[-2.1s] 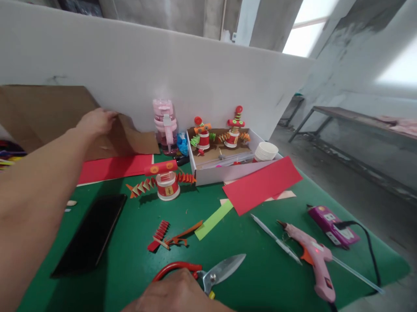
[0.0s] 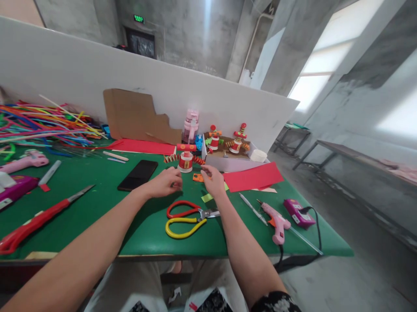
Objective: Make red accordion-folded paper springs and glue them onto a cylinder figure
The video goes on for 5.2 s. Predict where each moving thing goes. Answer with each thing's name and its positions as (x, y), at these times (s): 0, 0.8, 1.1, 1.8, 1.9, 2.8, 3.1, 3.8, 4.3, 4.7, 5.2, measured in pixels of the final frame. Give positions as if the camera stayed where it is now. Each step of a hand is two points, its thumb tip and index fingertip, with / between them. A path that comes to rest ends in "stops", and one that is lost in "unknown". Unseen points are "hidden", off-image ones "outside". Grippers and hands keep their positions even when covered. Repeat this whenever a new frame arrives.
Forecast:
red accordion-folded paper spring: hidden (188, 170) (189, 169) (189, 171) (189, 170) (190, 169) (192, 173) (188, 181) (191, 171) (188, 172) (188, 178)
left hand: (183, 188)/(180, 189) (185, 168)/(179, 168) (188, 171)/(182, 171) (190, 172)/(183, 172) (191, 174)/(183, 173) (190, 173)/(184, 172) (187, 178)/(188, 180) (187, 178)/(190, 181) (193, 177)/(190, 173) (189, 173)/(186, 173) (188, 176)/(188, 175)
right hand: (201, 171)/(199, 166) (189, 171)/(194, 171) (192, 172)/(195, 171) (191, 175)/(191, 173) (191, 176)/(190, 174) (190, 172)/(195, 170) (186, 179)/(192, 165) (184, 182)/(184, 181) (189, 173)/(193, 172) (185, 175)/(188, 175) (186, 174)/(188, 177)

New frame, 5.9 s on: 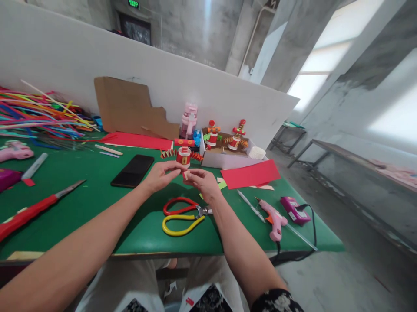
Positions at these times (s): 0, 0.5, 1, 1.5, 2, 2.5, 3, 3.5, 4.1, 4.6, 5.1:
left hand: (182, 170)/(186, 171) (189, 178)/(183, 179) (189, 168)/(185, 169) (190, 172)/(185, 172) (190, 174)/(184, 174) (187, 169)/(185, 169) (189, 170)/(186, 169) (188, 168)/(186, 168) (186, 173)/(181, 170) stops
right hand: (185, 173)/(186, 172) (182, 181)/(189, 174) (184, 170)/(189, 172) (186, 170)/(188, 171) (185, 172)/(187, 172) (188, 170)/(187, 166) (187, 169)/(190, 169) (186, 169)/(192, 170) (184, 172)/(192, 172) (279, 226)/(282, 237) (273, 221)/(273, 222)

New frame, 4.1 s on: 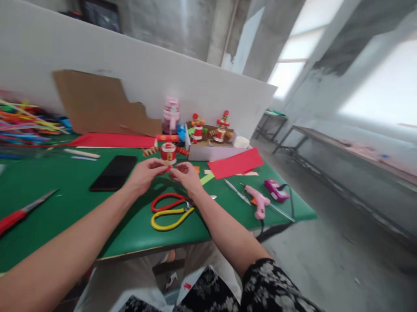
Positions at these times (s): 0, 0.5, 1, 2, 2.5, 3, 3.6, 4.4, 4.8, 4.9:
pink hot glue gun: (259, 198) (258, 202) (259, 194) (191, 175) (190, 175) (190, 174) (190, 175) (194, 174) (202, 176) (209, 176)
right hand: (168, 168)/(177, 167) (261, 206)/(265, 216) (256, 202)/(256, 203) (188, 185)/(185, 181) (186, 186)/(184, 175) (186, 184)/(184, 173) (187, 185)/(185, 174) (191, 180)/(190, 185) (198, 180)/(198, 185) (206, 181)/(208, 184)

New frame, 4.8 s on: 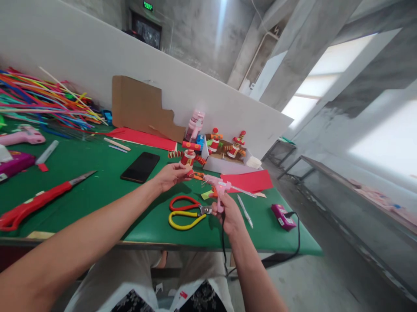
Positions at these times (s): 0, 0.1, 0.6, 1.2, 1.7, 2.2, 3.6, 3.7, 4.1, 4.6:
pink hot glue gun: (220, 186) (225, 188) (261, 210) (246, 192) (253, 203) (250, 208) stops
white pen-like stick: (245, 211) (245, 211) (245, 211) (233, 204) (226, 198) stops
left hand: (193, 171)/(188, 171) (192, 170)/(187, 170) (193, 173)/(187, 172) (193, 175)/(187, 173) (194, 175)/(188, 174) (193, 172)/(187, 171) (184, 176)/(191, 177) (184, 176)/(192, 177) (194, 174)/(194, 173) (196, 178)/(189, 178)
right hand: (217, 189)/(214, 194) (223, 192)/(223, 195) (256, 210)/(257, 221) (241, 193)/(239, 199) (248, 209)/(248, 217) (220, 176)/(215, 182) (192, 176)/(192, 174) (195, 173)/(193, 174) (196, 174)/(198, 174) (194, 176)/(195, 175)

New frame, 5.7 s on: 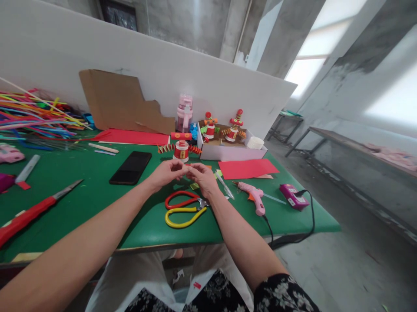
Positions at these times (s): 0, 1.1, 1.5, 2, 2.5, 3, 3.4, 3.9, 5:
left hand: (192, 170)/(185, 171) (190, 168)/(185, 168) (188, 168)/(187, 167) (185, 164)/(185, 161) (185, 165)/(182, 167) (184, 164)/(183, 166) (184, 164)/(182, 163) (182, 165)/(184, 164) (180, 162)/(183, 162)

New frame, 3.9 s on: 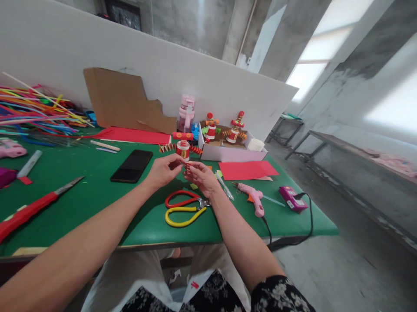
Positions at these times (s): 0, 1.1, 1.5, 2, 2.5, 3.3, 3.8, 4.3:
left hand: (183, 164)/(185, 164) (182, 161)/(184, 161) (184, 164)/(186, 162) (184, 164)/(183, 166) (187, 166)/(185, 168) (179, 157)/(176, 164) (190, 170)/(187, 171) (187, 165)/(185, 166)
right hand: (188, 166)/(190, 164) (191, 165)/(192, 159) (190, 165)/(190, 161) (188, 167)/(186, 161) (186, 169)/(190, 166) (193, 160)/(193, 166) (194, 157)/(191, 169) (192, 165)/(197, 161)

